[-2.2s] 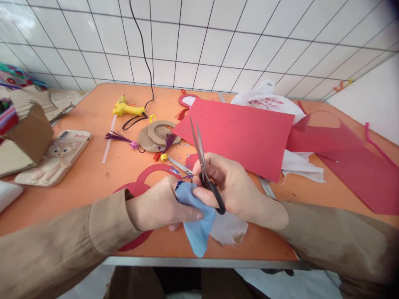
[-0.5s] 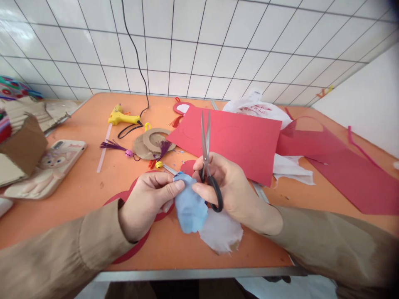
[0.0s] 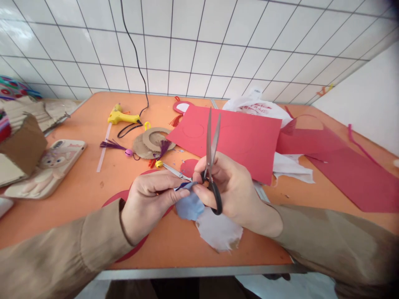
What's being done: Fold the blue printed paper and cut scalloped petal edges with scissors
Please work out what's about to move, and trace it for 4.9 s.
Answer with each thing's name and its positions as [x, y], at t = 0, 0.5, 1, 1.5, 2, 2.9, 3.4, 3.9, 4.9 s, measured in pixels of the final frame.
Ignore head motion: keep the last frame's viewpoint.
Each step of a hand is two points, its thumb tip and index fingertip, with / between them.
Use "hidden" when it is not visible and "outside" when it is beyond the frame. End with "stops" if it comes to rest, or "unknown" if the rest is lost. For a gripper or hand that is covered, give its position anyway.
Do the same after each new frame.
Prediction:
light blue printed paper: [189, 203] [188, 197] [181, 213] [176, 208] [176, 207] [176, 207] [175, 206] [177, 205] [177, 202]
large black-handled scissors: [209, 170] [225, 181] [208, 171] [213, 180] [210, 184] [207, 183] hidden hidden [204, 180]
left hand: [195, 191]/[197, 192] [188, 200]/[194, 193] [192, 186]/[190, 190] [188, 184]/[185, 191] [190, 187]/[187, 187] [190, 186]/[189, 186] [190, 182]/[186, 185] [187, 180]/[183, 186] [184, 177]/[170, 194]
right hand: [192, 190]/[200, 175] [196, 195]/[206, 183] [202, 204]/[195, 182] [215, 208]/[194, 189] [212, 210]/[209, 201] [209, 211]/[208, 200] unknown

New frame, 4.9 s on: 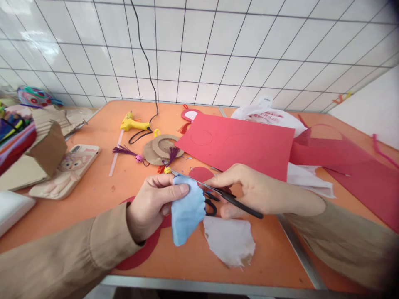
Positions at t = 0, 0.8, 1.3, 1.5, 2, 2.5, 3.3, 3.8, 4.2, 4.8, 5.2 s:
light blue printed paper: [188, 211] [187, 216] [184, 218] [184, 219] [184, 219] [184, 217] [183, 222] [183, 223] stops
large black-handled scissors: [215, 189] [218, 195] [218, 196] [218, 195] [218, 195] [217, 194] [223, 195] [224, 196] [229, 201] [225, 201] [223, 201]
left hand: [195, 185]/[181, 202] [198, 190]/[181, 205] [199, 193]/[193, 205] [198, 195]/[193, 205] [200, 194]/[193, 204] [199, 194]/[190, 205] [197, 197]/[194, 206] [201, 201]/[183, 216] [203, 207]/[192, 217] [201, 206]/[190, 218] [199, 204]/[193, 214]
right hand: [215, 220]/[211, 212] [228, 236]/[216, 213] [224, 234]/[216, 214] [224, 234]/[210, 211] [225, 232]/[212, 213] [223, 230]/[212, 212] [234, 232]/[219, 213] [238, 236]/[221, 213] [245, 242]/[224, 218] [248, 249]/[218, 221] [242, 243]/[216, 220]

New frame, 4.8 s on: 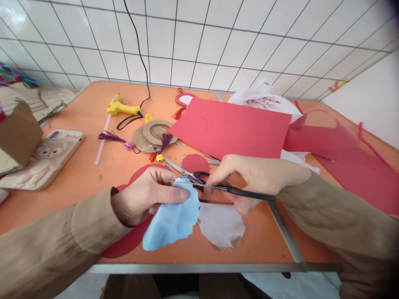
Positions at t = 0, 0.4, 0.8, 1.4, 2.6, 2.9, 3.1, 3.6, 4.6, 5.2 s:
light blue printed paper: [175, 216] [174, 214] [173, 220] [172, 224] [171, 219] [171, 218] [173, 216] [175, 214] [179, 211] [181, 210]
large black-handled scissors: [218, 188] [216, 187] [218, 189] [220, 193] [216, 190] [215, 190] [214, 189] [210, 185] stops
left hand: [193, 193]/[181, 206] [190, 192]/[184, 202] [192, 199]/[184, 207] [193, 204]/[178, 210] [191, 198]/[175, 207] [193, 198]/[180, 205] [192, 195]/[177, 205] [195, 191]/[180, 203] [194, 189]/[182, 201] [194, 187]/[180, 201]
right hand: [239, 234]/[210, 207] [234, 229]/[208, 206] [237, 231]/[211, 208] [239, 232]/[213, 208] [234, 231]/[207, 205] [231, 228]/[208, 206] [231, 227]/[209, 207] [227, 221]/[206, 203] [226, 223]/[206, 203] [225, 221]/[201, 201]

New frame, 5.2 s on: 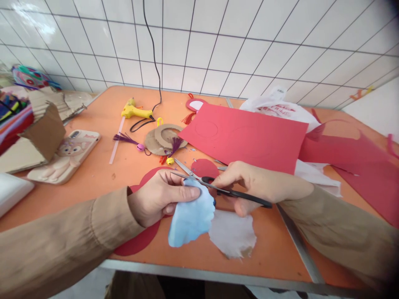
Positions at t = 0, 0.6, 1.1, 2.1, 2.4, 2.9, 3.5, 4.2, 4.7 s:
light blue printed paper: [193, 213] [192, 213] [195, 215] [183, 215] [183, 213] [181, 220] stops
large black-handled scissors: [220, 190] [220, 190] [218, 191] [222, 190] [224, 191] [229, 195] [226, 197] [222, 196] [222, 196]
left hand: [207, 191]/[192, 204] [207, 191]/[188, 204] [210, 191]/[193, 204] [203, 198]/[198, 203] [203, 195]/[193, 205] [201, 203]/[195, 211] [201, 210]/[196, 216] [202, 206]/[196, 213] [201, 207]/[197, 212]
right hand: [238, 228]/[211, 206] [239, 226]/[209, 204] [238, 228]/[210, 208] [244, 226]/[212, 205] [248, 232]/[223, 209] [253, 238]/[223, 211] [242, 238]/[214, 211] [238, 236]/[226, 215] [237, 235]/[222, 214]

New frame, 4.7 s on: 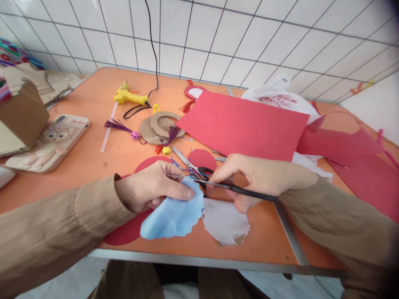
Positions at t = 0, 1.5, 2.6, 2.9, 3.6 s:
left hand: [197, 196]/[192, 202] [198, 199]/[195, 203] [198, 204]/[191, 207] [199, 204]/[191, 208] [199, 197]/[193, 203]
right hand: [233, 224]/[217, 203] [235, 219]/[209, 198] unknown

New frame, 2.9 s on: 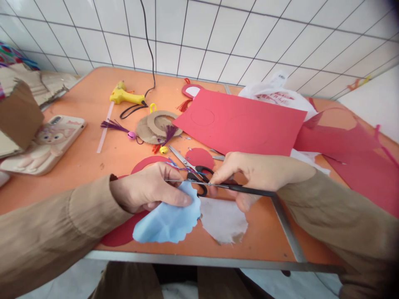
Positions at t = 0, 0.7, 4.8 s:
light blue printed paper: [171, 217] [174, 213] [170, 226]
large black-handled scissors: [219, 186] [217, 183] [229, 190]
left hand: [196, 204]/[189, 208] [196, 197]/[191, 203] [193, 217]/[193, 223]
right hand: [233, 220]/[216, 201] [232, 220]/[216, 200] [237, 199]/[245, 204]

